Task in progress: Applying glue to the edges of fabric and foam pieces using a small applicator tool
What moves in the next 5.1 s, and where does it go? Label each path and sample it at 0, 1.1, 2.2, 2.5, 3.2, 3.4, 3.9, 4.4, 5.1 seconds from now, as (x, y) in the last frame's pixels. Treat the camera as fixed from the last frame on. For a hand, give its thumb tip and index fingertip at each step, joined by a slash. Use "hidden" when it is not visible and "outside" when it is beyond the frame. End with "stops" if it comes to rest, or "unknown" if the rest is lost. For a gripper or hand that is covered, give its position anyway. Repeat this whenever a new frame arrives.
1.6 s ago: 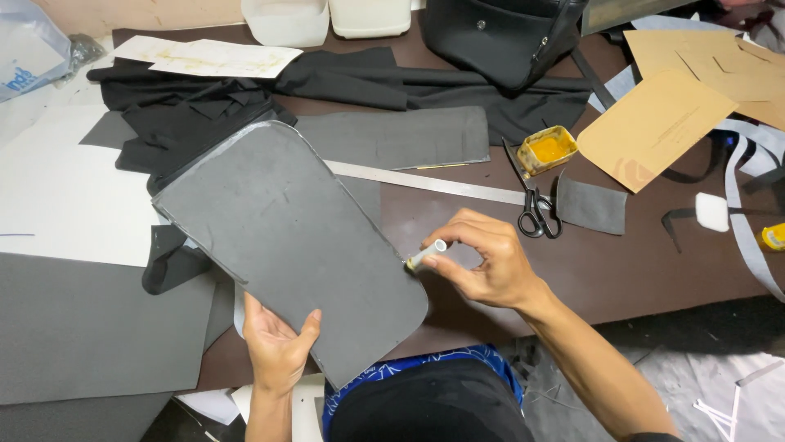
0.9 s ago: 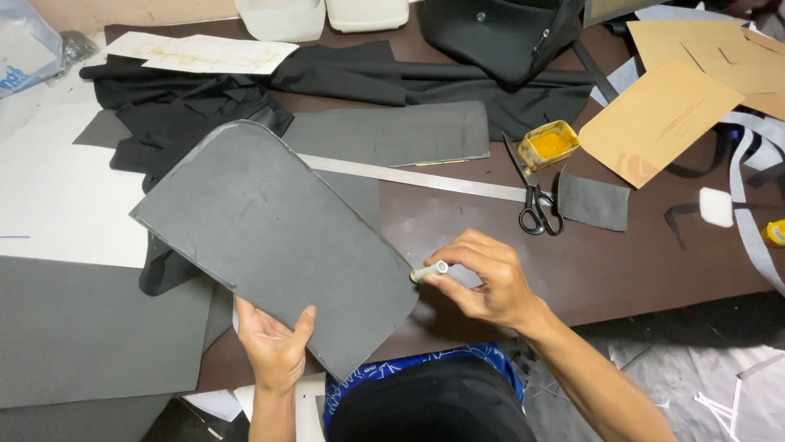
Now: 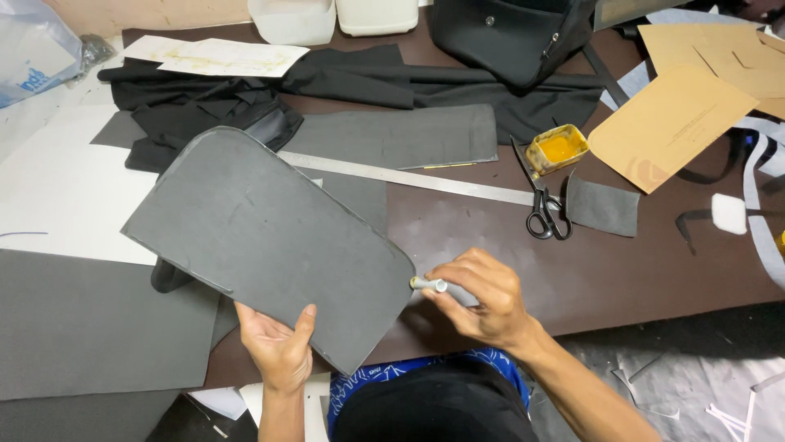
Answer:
dark grey rounded foam panel: (270, 246) (272, 254) (283, 255) (280, 257) (279, 261) stops
small white glue applicator: (428, 285) (567, 144) (431, 238) (418, 282) (407, 329) (413, 308) (432, 255) (413, 299) (408, 318)
left hand: (313, 304)/(247, 266) (326, 277)/(327, 286) (341, 299)/(300, 276) (340, 298)/(307, 282) (337, 299)/(298, 280) (339, 299)/(299, 281) (345, 307)/(317, 291) (343, 305)/(307, 287) (342, 306)/(321, 296)
right hand: (424, 289)/(431, 280) (566, 141)/(571, 141) (432, 237)/(435, 229) (415, 286)/(421, 274) (402, 336)/(408, 324) (408, 314)/(416, 301) (428, 257)/(438, 249) (410, 305)/(416, 294) (403, 324)/(409, 312)

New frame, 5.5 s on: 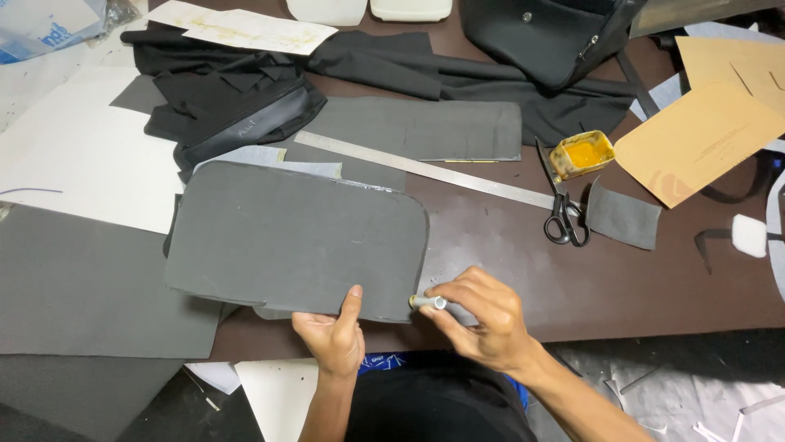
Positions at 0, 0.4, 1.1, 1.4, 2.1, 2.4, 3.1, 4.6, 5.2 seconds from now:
dark grey rounded foam panel: (298, 242) (295, 241) (291, 243) (291, 245) (313, 243) (326, 246) (310, 245) (307, 312) (203, 372)
small white glue applicator: (427, 302) (422, 305) (433, 302) (418, 334) (489, 253) (455, 244) (463, 269) (504, 264) (448, 238)
left hand: (359, 289)/(339, 289) (354, 284)/(326, 271) (349, 282)/(325, 270) (347, 283)/(321, 272) (355, 308)/(334, 281) (360, 316)/(351, 294) (350, 311)/(332, 282) (304, 368)/(282, 335) (219, 414)/(187, 394)
right hand: (421, 307)/(430, 294) (417, 308)/(425, 298) (431, 307)/(438, 294) (413, 338)/(420, 325) (488, 257)/(497, 246) (451, 251)/(456, 236) (457, 275)/(464, 261) (513, 266)/(517, 266) (446, 241)/(449, 232)

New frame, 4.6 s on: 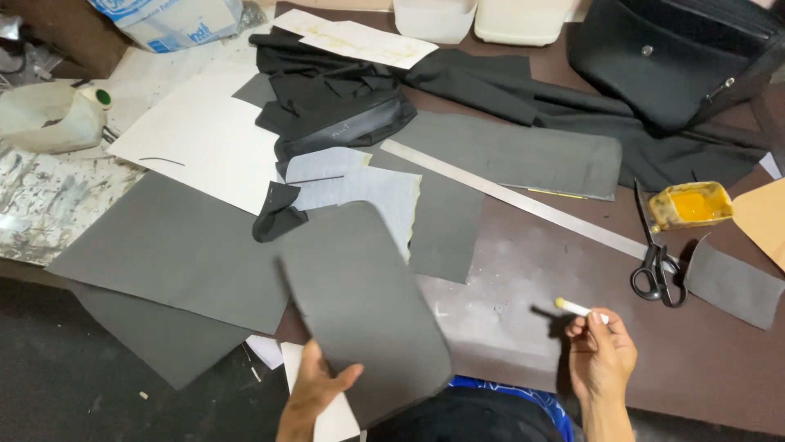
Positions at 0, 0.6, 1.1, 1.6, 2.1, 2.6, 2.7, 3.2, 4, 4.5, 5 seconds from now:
dark grey rounded foam panel: (362, 313) (259, 344) (274, 282) (250, 271) (258, 258) stops
small white glue applicator: (580, 311) (522, 271) (535, 276) (547, 284) (544, 280) (536, 280) (537, 280) (546, 283) (715, 203) (702, 204) (727, 205)
large light grey rounded fabric piece: (383, 203) (383, 203) (383, 203) (383, 203) (383, 203) (376, 242) (376, 243) (418, 231) (447, 260) (444, 262) (442, 263)
left hand: (358, 368)/(341, 332) (273, 391)/(249, 365) (269, 326)/(261, 295) (216, 292)/(171, 289) (343, 276)/(317, 254) (343, 273)/(324, 257) (342, 273)/(316, 250) (409, 265)/(393, 239) (475, 322)/(461, 300) (465, 327)/(458, 309) (462, 326)/(460, 315)
right hand: (591, 314)/(595, 315) (520, 274)/(524, 264) (535, 283)/(543, 280) (546, 292)/(554, 289) (544, 289)/(551, 284) (538, 288)/(544, 284) (535, 289)/(545, 281) (543, 292)/(552, 284) (712, 204)/(714, 205) (695, 206)/(705, 208) (731, 199)/(730, 210)

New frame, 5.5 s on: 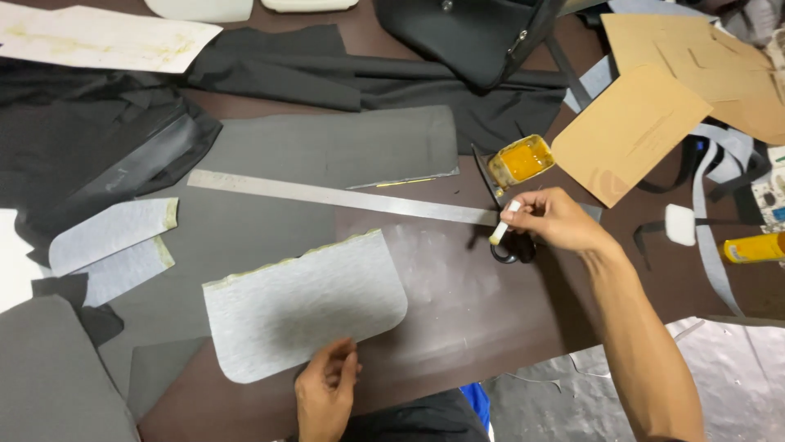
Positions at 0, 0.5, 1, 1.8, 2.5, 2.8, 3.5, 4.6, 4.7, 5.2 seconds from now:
small white glue applicator: (505, 222) (394, 222) (385, 221) (386, 221) (394, 245) (395, 253) (408, 259) (537, 162) (546, 148) (533, 150)
large light grey rounded fabric piece: (307, 304) (303, 308) (303, 308) (303, 306) (303, 307) (304, 306) (305, 306) (272, 336) stops
left hand: (351, 353)/(350, 340) (380, 289)/(374, 261) (381, 291)/(375, 262) (382, 291)/(376, 261) (382, 291)/(376, 261) (382, 292)/(375, 262) (381, 293)/(375, 262) (240, 300)/(229, 285) (233, 306)/(222, 291) (238, 315)/(204, 298)
right hand: (500, 214)/(511, 230) (392, 221)/(392, 217) (383, 223)/(385, 220) (384, 223)/(386, 220) (394, 247)/(395, 243) (392, 254)/(394, 250) (406, 262)/(407, 257) (539, 159)/(542, 159) (544, 144)/(547, 145) (528, 149)/(532, 148)

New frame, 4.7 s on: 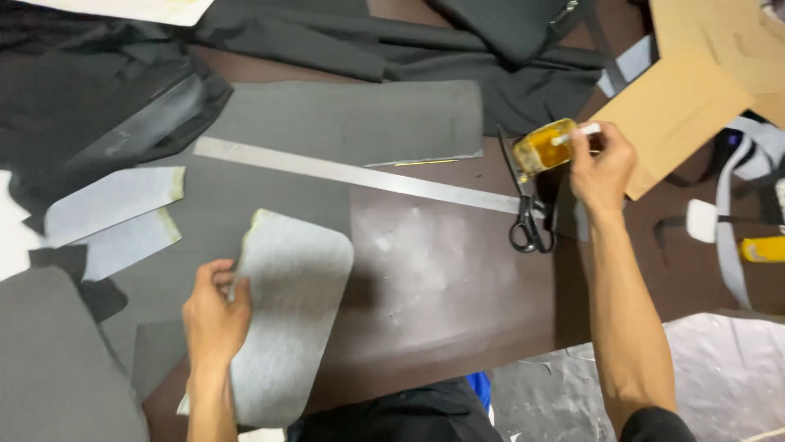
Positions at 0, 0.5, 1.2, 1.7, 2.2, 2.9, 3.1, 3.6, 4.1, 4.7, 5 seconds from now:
small white glue applicator: (578, 134) (562, 134) (443, 197) (267, 205) (261, 211) (291, 214) (281, 209) (288, 217) (304, 216) (291, 217) (293, 211)
left hand: (242, 282)/(230, 266) (246, 291)/(212, 273) (297, 280)/(291, 257) (297, 281)/(294, 248) stops
right hand: (577, 129)/(580, 130) (557, 134)/(560, 133) (442, 191)/(439, 185) (262, 209)/(264, 201) (256, 215)/(269, 209) (285, 221)/(297, 214) (278, 213)/(288, 205) (282, 224)/(293, 213) (299, 225)/(308, 214) (285, 224)/(297, 213) (290, 218)/(301, 210)

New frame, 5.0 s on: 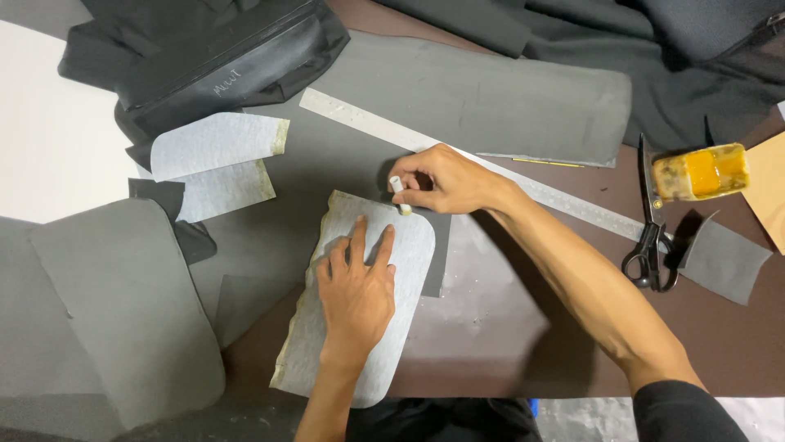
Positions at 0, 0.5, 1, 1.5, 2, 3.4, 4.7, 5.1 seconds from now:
small white glue applicator: (400, 194) (413, 199) (411, 198) (434, 204) (434, 210) (446, 238) (743, 179) (730, 201)
large light grey rounded fabric piece: (353, 297) (355, 297) (355, 297) (354, 295) (354, 296) (353, 295) (367, 303) (359, 335)
left hand: (388, 268)/(389, 231) (388, 268)/(389, 231) (388, 268)/(389, 231) (388, 266)/(392, 231) (387, 266)/(394, 230) (388, 265)/(393, 230) (358, 254)/(324, 216) (336, 291)/(329, 286)
right hand: (395, 201)/(407, 194) (406, 204)/(419, 200) (405, 203)/(415, 199) (430, 208)/(428, 201) (429, 212)/(429, 205) (442, 241)/(443, 236) (749, 171)/(767, 178) (737, 190)/(753, 197)

